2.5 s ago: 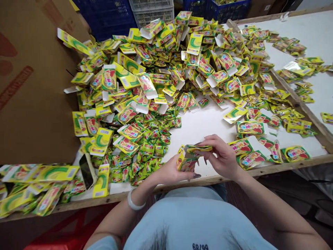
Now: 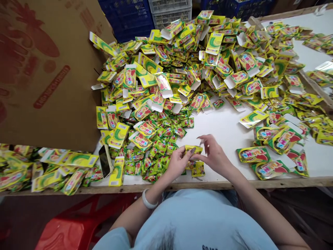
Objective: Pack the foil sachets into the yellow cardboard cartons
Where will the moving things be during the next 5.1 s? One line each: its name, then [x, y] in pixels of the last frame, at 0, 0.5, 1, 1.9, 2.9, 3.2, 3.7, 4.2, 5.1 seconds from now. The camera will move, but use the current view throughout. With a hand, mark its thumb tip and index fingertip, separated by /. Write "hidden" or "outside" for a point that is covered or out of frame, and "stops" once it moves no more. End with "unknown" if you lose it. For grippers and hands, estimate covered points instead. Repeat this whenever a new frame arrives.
bunch of foil sachets: [194, 150] [211, 150] [230, 144] [210, 164] hidden hidden hidden hidden hidden
yellow carton: [157, 100] [172, 105] [181, 122] [206, 169] [288, 156] stops
bunch of foil sachets: hidden hidden hidden hidden [189, 162] [191, 159] [191, 163] [198, 165] [218, 144]
yellow carton: [145, 129] [145, 129] [145, 129] [145, 129] [145, 129] [145, 129] [145, 129] [145, 129] [179, 149]
left hand: [196, 151]/[196, 154] [171, 110]/[177, 104] unknown
right hand: [194, 154]/[195, 144] [218, 153]/[211, 151] [226, 148]/[225, 144] [217, 168]/[212, 172] unknown

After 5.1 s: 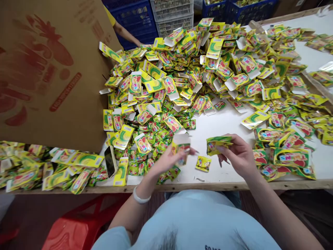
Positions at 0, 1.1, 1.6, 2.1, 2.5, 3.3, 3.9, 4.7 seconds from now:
bunch of foil sachets: [219, 144] [201, 163] hidden hidden hidden hidden hidden hidden
yellow carton: [181, 148] [199, 168] [245, 153] [302, 135] [302, 135] [302, 135] hidden hidden
yellow foil sachets: [203, 164] [203, 164] [203, 164] [203, 164] [193, 160] [200, 153] [225, 144] [214, 156]
yellow carton: [175, 126] [175, 126] [175, 126] [175, 126] [175, 126] [175, 126] [194, 144] [203, 159]
left hand: [193, 153]/[192, 152] [207, 177]/[207, 159] [189, 161]/[189, 148] [169, 154]/[171, 146] [170, 146]/[171, 140] [191, 149]/[192, 151] [200, 153]/[196, 144] [210, 172]/[212, 149]
right hand: [219, 148]/[219, 144] [210, 165]/[206, 173] unknown

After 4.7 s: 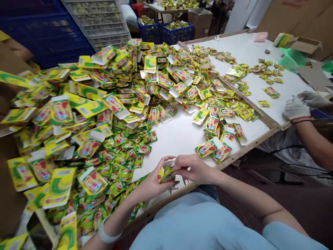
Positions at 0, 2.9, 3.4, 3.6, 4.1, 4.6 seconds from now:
bunch of yellow cartons: [221, 135] hidden [263, 86] stops
pair of yellow cartons: hidden [201, 162] [206, 164] [208, 165] hidden hidden
yellow carton with green arc: [201, 116] [201, 116] [201, 116] [202, 113] [206, 107] hidden

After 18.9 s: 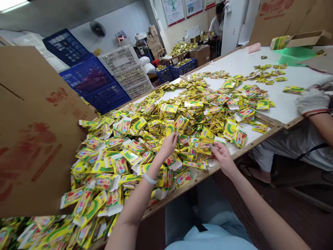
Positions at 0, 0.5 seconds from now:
yellow carton: [206, 141] [200, 146]
right hand: [211, 146]/[212, 145] [192, 171]/[192, 161]

